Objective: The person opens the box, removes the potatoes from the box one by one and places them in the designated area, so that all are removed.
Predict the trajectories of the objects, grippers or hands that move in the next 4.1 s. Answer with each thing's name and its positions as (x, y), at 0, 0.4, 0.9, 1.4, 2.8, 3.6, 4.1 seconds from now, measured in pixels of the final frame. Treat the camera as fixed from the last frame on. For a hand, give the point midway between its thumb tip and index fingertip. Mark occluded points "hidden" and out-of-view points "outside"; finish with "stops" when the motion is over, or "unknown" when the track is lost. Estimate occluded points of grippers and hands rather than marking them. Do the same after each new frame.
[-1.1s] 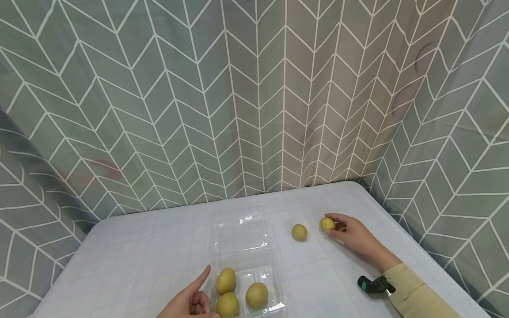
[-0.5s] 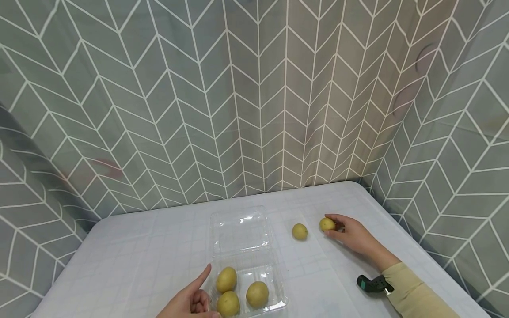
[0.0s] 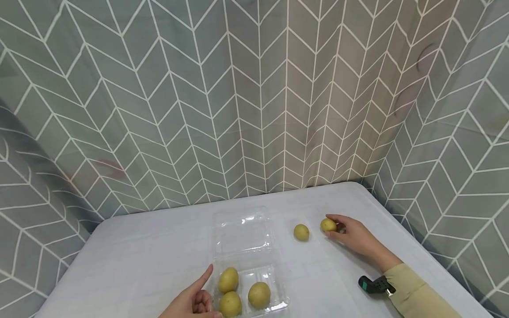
right hand: (328, 227) (328, 226) (331, 222) (323, 221) (275, 242) (256, 264) (251, 281)

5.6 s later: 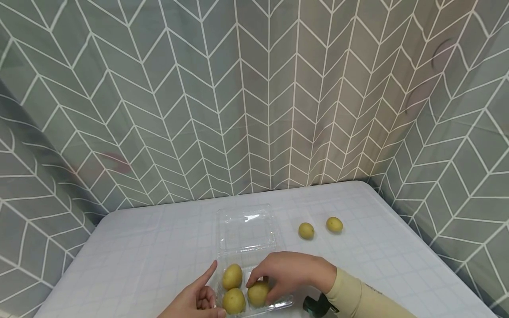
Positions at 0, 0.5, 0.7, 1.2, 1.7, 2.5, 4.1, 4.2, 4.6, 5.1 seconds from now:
yellow potato: (258, 293) (257, 289) (256, 284) (256, 267) (270, 251) (294, 232) (346, 207) (348, 208) (355, 213) (358, 218)
right hand: (255, 301) (251, 298) (251, 292) (252, 274) (265, 257) (291, 236) (345, 207) (348, 207) (354, 212) (357, 217)

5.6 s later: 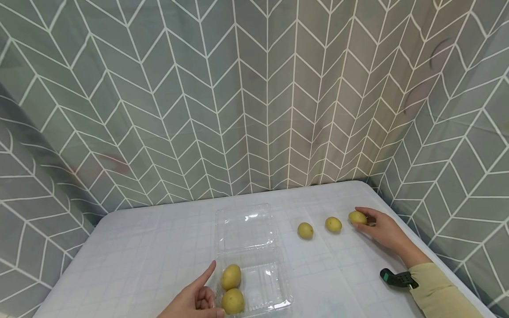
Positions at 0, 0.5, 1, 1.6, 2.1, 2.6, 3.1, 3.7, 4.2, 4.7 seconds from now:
right hand: (356, 218) (355, 219) (355, 219) (355, 214) (339, 212) (312, 220) (291, 228) (263, 243) (247, 257) (236, 269)

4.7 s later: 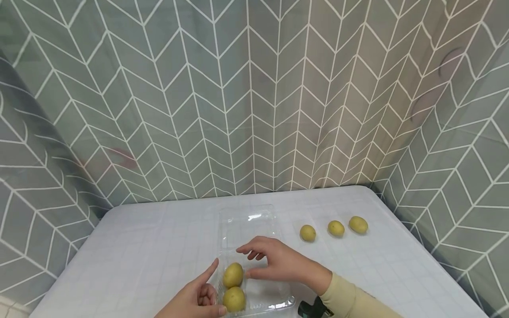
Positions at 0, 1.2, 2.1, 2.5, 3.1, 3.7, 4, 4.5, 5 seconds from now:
oval yellow potato: (233, 276) (233, 276) (233, 276) (232, 276) (232, 278) (236, 274) (238, 269) (245, 262) (261, 251)
right hand: (239, 267) (225, 280) (222, 281) (225, 277) (229, 279) (230, 281) (232, 276) (238, 268) (255, 257)

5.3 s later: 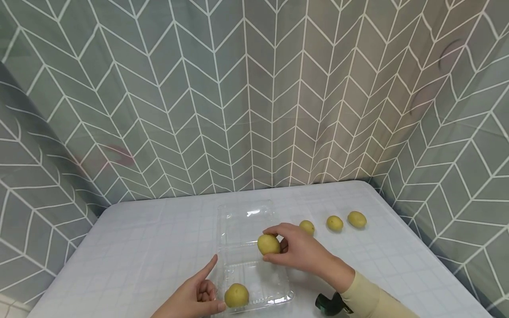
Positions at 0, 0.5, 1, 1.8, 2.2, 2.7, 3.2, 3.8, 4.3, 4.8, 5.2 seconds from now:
oval yellow potato: (268, 245) (284, 239) (299, 239) (318, 250) (320, 254) stops
right hand: (262, 250) (278, 244) (293, 243) (313, 253) (316, 257) (315, 259) (315, 258) (320, 247) (323, 230) (305, 229) (289, 234)

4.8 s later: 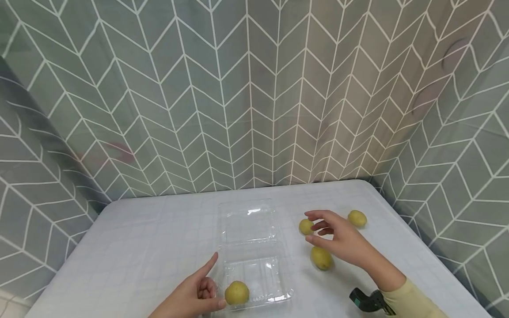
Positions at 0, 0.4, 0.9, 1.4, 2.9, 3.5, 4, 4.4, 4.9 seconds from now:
round yellow potato: (237, 293) (237, 293) (237, 293) (237, 293) (234, 293) (234, 291) (236, 281) (241, 263) (253, 257)
right hand: (306, 228) (289, 233) (265, 246) (252, 260) (231, 297) (229, 296) (232, 286) (238, 269) (251, 261)

